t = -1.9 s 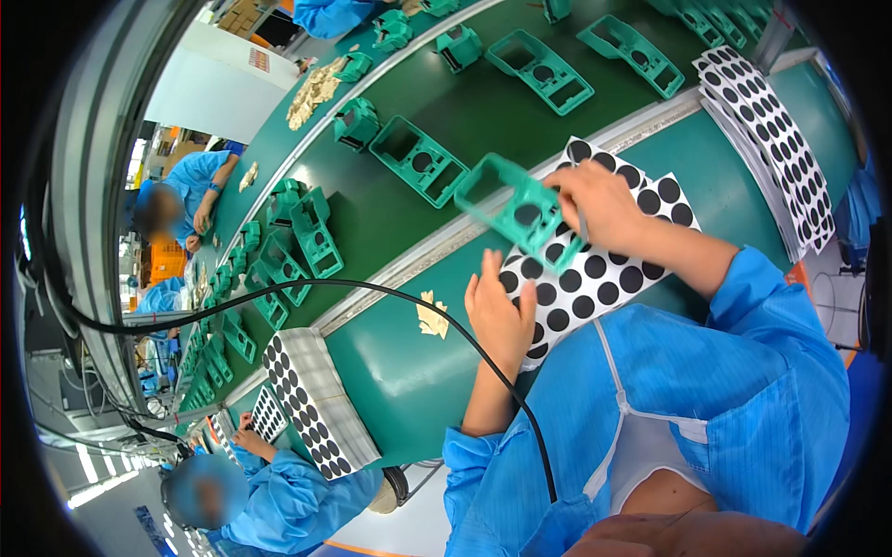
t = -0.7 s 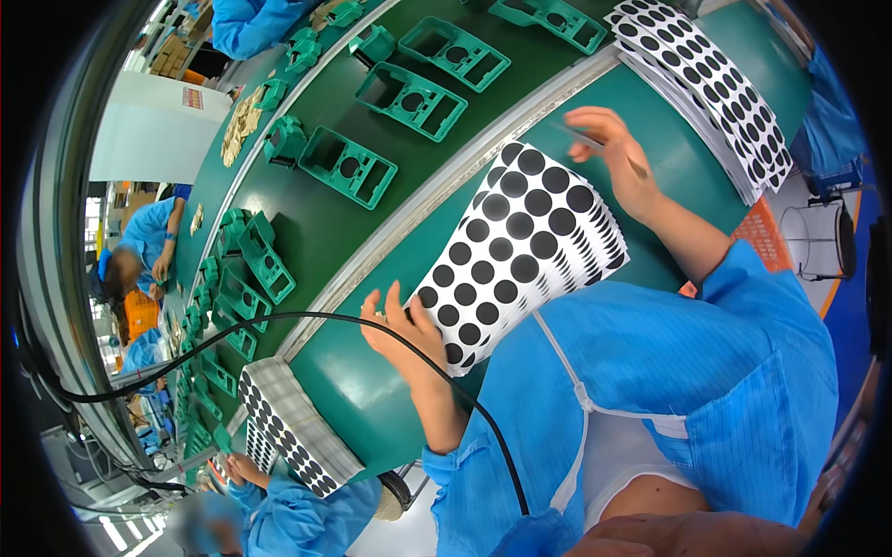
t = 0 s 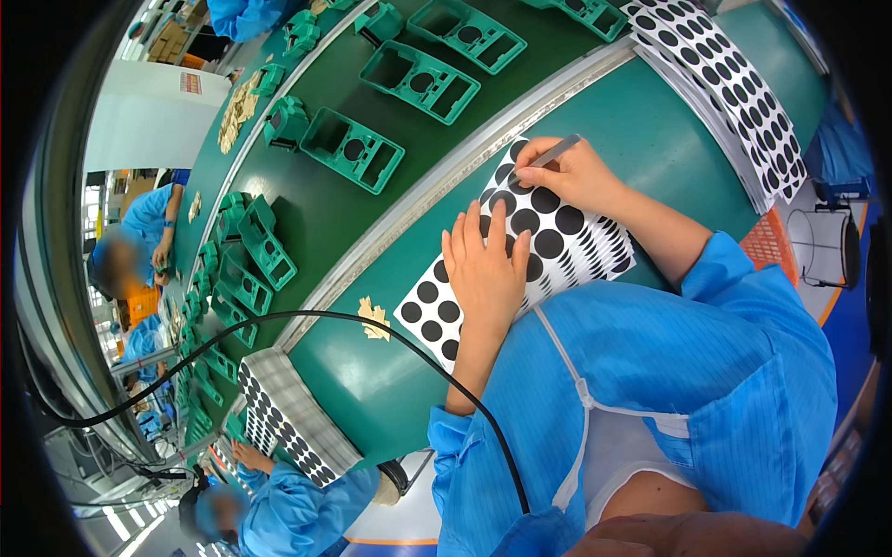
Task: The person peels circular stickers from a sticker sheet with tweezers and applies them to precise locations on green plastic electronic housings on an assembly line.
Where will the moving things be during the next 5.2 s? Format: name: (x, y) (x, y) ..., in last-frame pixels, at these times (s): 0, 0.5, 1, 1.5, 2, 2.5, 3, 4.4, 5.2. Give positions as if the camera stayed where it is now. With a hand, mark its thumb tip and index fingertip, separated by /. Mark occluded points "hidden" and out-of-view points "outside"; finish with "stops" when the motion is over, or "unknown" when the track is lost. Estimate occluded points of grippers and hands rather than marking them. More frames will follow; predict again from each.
green plastic housing: (266, 242) (266, 242) (266, 242) (266, 242) (273, 222) (455, 246) stops
metal tweezers: (546, 157) (546, 157) (550, 166) (560, 137) (571, 137) (575, 145) (532, 200) (530, 206) (526, 209)
black round sticker: (520, 182) (520, 182) (509, 243) (501, 184) (511, 178) (515, 175) (466, 249) stops
left hand: (524, 235)/(500, 205) (526, 233)/(504, 203) (526, 233)/(479, 207) (315, 243)/(276, 252) (333, 229)/(284, 238) (502, 286)/(449, 262) (479, 278)/(449, 261) (478, 277)/(449, 262) (477, 280)/(470, 264)
right hand: (523, 175)/(524, 174) (523, 176)/(525, 176) (535, 180)/(538, 177) (548, 142)/(550, 142) (555, 141)/(556, 141) (551, 152)/(552, 151) (510, 210)/(505, 212) (501, 223)/(500, 225) (501, 225)/(496, 227)

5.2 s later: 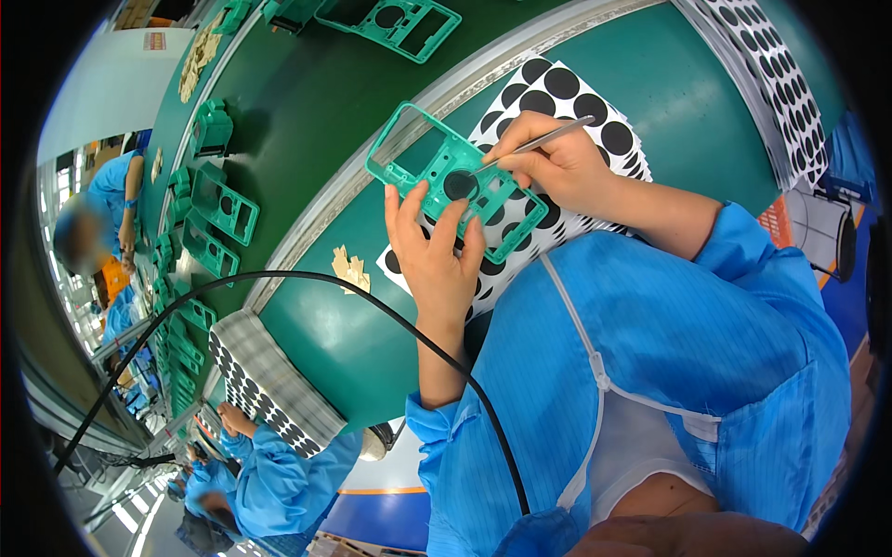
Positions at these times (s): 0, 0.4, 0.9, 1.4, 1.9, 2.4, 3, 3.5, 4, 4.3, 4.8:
green plastic housing: (456, 181) (453, 178) (455, 181) (455, 180) (455, 179) (454, 180) (450, 179) (338, 108) (327, 52) stops
metal tweezers: (538, 142) (534, 141) (534, 143) (535, 146) (533, 152) (542, 193) (536, 186) (558, 139) (609, 75) (608, 108) (594, 112)
black round sticker: (460, 185) (456, 181) (461, 186) (461, 183) (462, 184) (462, 184) (460, 181) (340, 107) (328, 53) stops
left hand: (471, 224)/(463, 205) (470, 221)/(465, 202) (471, 222)/(473, 198) (469, 222)/(473, 192) (473, 223)/(471, 187) (475, 223)/(472, 186) (464, 216)/(438, 181) (320, 115)/(301, 100) (535, 203)/(519, 154) (554, 209)/(534, 160) (557, 205)/(528, 154)
right hand: (505, 158)/(499, 162) (502, 157)/(497, 160) (499, 161)/(499, 163) (499, 161)/(500, 162) (501, 167)/(497, 163) (507, 182)/(500, 184) (497, 178)/(496, 177) (520, 143)/(512, 133) (582, 77)/(578, 75) (577, 122)/(575, 120) (565, 126)/(565, 126)

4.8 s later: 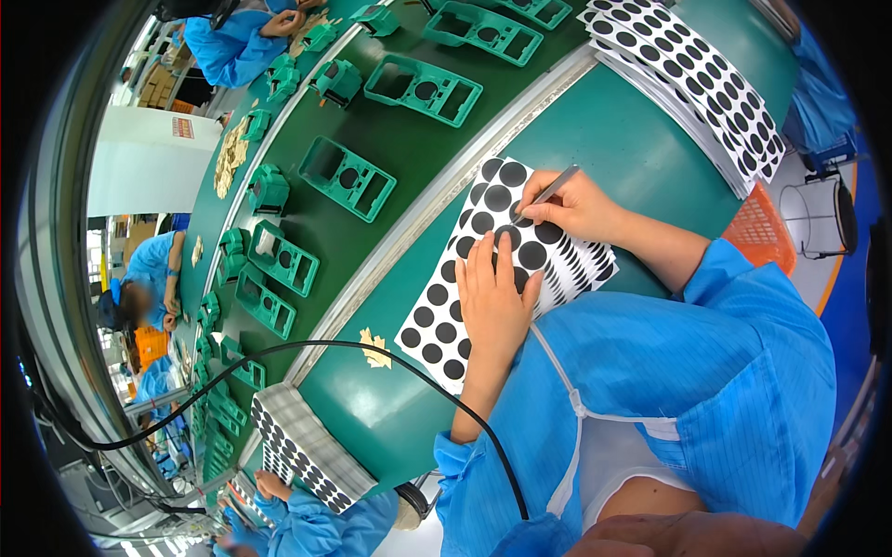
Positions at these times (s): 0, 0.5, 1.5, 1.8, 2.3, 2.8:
green plastic housing: (265, 302) (265, 302) (265, 302) (268, 296) (278, 304) (438, 275)
metal tweezers: (549, 191) (547, 192) (535, 177) (539, 183) (534, 186) (541, 172)
black round sticker: (520, 214) (509, 235) (476, 225) (483, 225) (478, 225) (489, 205)
left hand: (537, 274)/(506, 237) (538, 276)/(504, 240) (492, 278)/(430, 255) (292, 314)/(271, 316) (294, 319)/(268, 317) (465, 320)/(413, 286)
right hand: (528, 209)/(529, 208) (525, 212)/(526, 213) (520, 186)/(522, 185) (523, 192)/(525, 191) (517, 195)/(518, 194) (520, 180)/(520, 179)

